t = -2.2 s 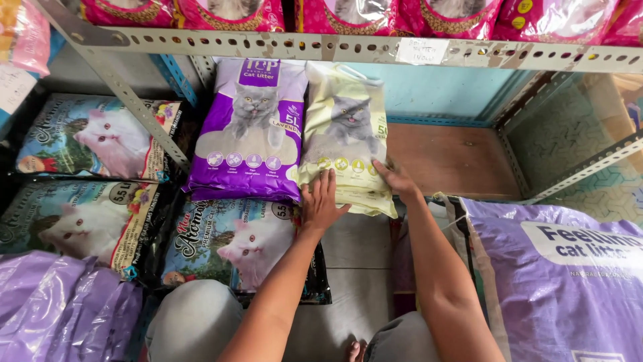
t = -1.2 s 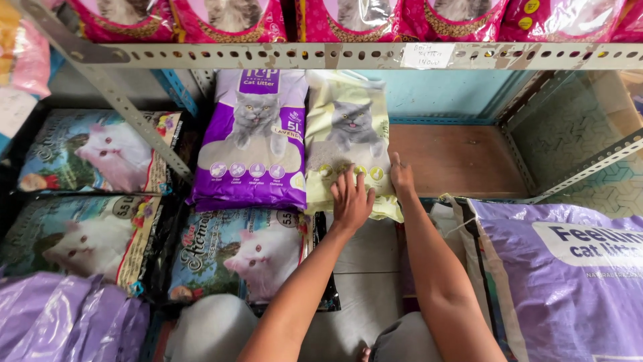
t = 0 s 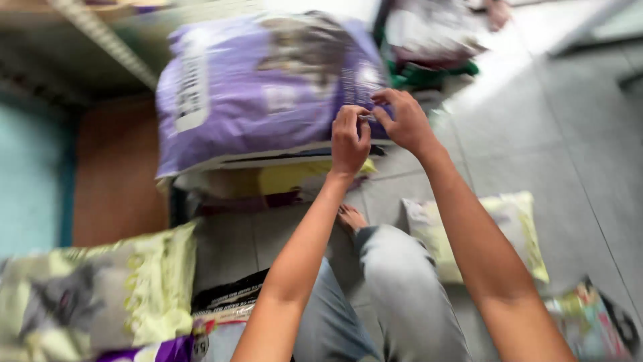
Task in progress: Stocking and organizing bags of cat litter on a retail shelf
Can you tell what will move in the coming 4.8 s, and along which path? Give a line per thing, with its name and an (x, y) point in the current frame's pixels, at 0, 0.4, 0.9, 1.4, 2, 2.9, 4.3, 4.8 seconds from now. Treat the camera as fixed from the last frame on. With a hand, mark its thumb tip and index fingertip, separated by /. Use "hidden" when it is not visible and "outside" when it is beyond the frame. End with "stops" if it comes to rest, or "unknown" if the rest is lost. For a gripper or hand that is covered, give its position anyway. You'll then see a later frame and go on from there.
pale yellow cat litter bag: (477, 237) (477, 237) (489, 236) (486, 201) (466, 214) (462, 202) (139, 215) (93, 291)
left hand: (365, 120)/(368, 115) (451, 193)/(457, 178) (464, 233)/(459, 198) (477, 197)/(481, 186) (435, 218)/(420, 222) (451, 199)/(437, 186) (125, 239)/(92, 242) (61, 319)/(38, 347)
right hand: (373, 110)/(372, 100) (476, 184)/(479, 175) (480, 256)/(486, 276) (436, 223)/(426, 228) (477, 199)/(496, 200) (478, 203)/(486, 204) (147, 196)/(157, 187) (63, 289)/(74, 271)

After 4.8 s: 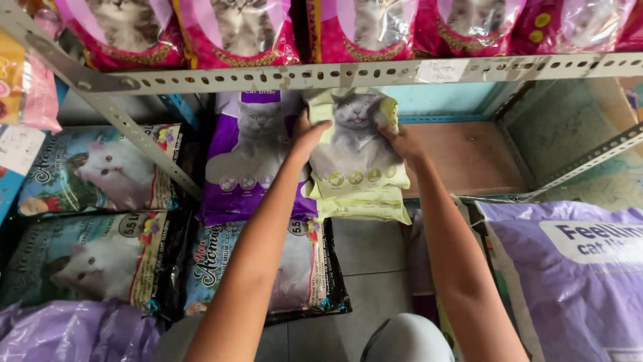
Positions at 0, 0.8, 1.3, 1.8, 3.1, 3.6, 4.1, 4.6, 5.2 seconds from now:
pale yellow cat litter bag: (355, 141) (351, 151) (356, 142) (356, 145) (359, 138) (362, 129) stops
left hand: (336, 121)/(315, 108) (323, 130)/(306, 133) (331, 132)/(318, 113) (331, 124)/(319, 107) (336, 144)/(327, 124) (329, 133)/(320, 116) (325, 142)/(318, 131) (403, 169)/(404, 159) (532, 194)/(541, 190)
right hand: (371, 126)/(377, 129) (375, 112)/(378, 124) (373, 115)/(379, 113) (373, 101)/(382, 90) (386, 150)/(391, 149) (398, 146)/(405, 142) (394, 147)/(400, 148) (408, 153)/(408, 144) (555, 196)/(562, 183)

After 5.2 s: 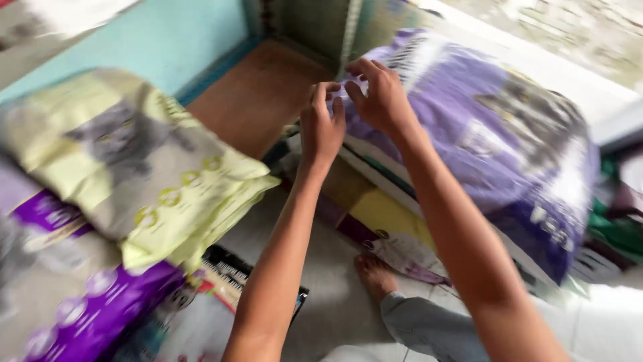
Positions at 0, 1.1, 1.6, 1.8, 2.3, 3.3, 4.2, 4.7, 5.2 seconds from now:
purple TOP cat litter bag: hidden outside outside outside outside outside outside outside (294, 220)
left hand: (336, 98)/(338, 89) outside outside outside outside outside outside (528, 156)/(464, 169) (253, 218)/(235, 233)
right hand: (351, 86)/(347, 71) outside outside outside outside outside outside outside (365, 146)/(358, 143)

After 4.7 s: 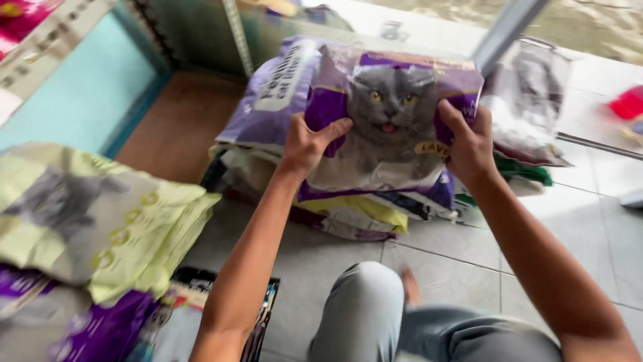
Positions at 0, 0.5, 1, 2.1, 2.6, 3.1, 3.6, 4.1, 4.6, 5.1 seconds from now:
purple TOP cat litter bag: (390, 123) (211, 185) (31, 325) (27, 306) outside outside outside outside (14, 314) (37, 341)
left hand: (352, 123)/(313, 145) (170, 225)/(162, 241) outside outside outside outside outside outside outside (139, 211)/(136, 207)
right hand: (442, 106)/(436, 102) (241, 149)/(239, 148) outside outside (6, 358)/outside (26, 325)/outside outside outside outside (161, 220)/(142, 204)

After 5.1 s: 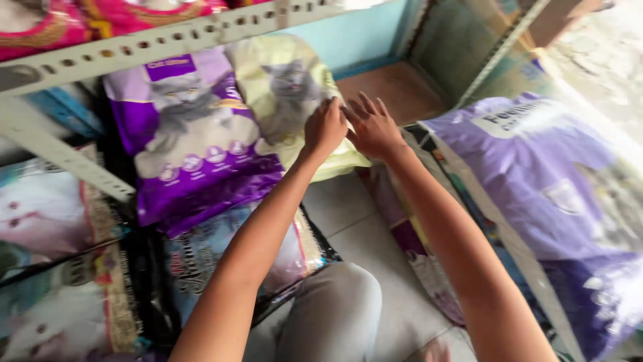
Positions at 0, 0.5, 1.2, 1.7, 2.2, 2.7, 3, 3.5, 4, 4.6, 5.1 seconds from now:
brown and white TOP cat litter bag: hidden outside outside outside outside outside outside outside (613, 171) (409, 52) (380, 61)
left hand: (339, 114)/(339, 110) (547, 191)/(550, 176) outside outside outside outside outside outside (568, 122)/(543, 106) (381, 35)/(367, 34) (355, 43)/(329, 49)
right hand: (345, 132)/(342, 112) (563, 205)/(576, 180) outside outside outside outside outside outside outside (437, 42)/(436, 38) (387, 38)/(389, 39)

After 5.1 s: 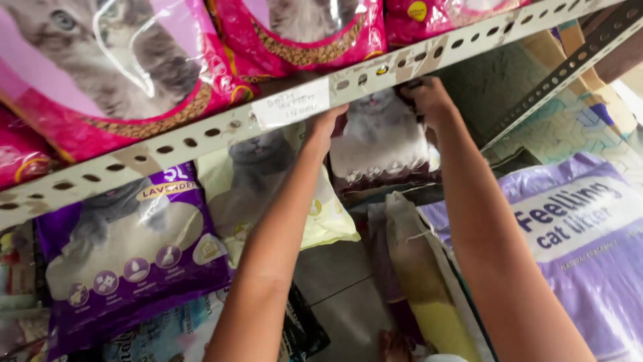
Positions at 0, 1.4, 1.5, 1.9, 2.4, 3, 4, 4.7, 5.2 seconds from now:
brown and white TOP cat litter bag: (382, 136) (371, 153) (372, 158) (372, 154) (363, 147) (360, 135) (359, 148) stops
left hand: (354, 102)/(325, 99) (346, 116)/(326, 130) (333, 120)/(323, 134) (344, 125)/(320, 122) (334, 128)/(317, 140) (353, 160)/(324, 143) (325, 137)/(313, 140) (330, 119)/(311, 119) (348, 131)/(323, 113)
right hand: (398, 87)/(400, 87) (377, 129)/(402, 138) (384, 108)/(402, 127) (376, 116)/(381, 96) (382, 119)/(388, 115) (394, 152)/(400, 144) (381, 131)/(385, 135) (379, 131)/(384, 117) (381, 127)/(381, 123)

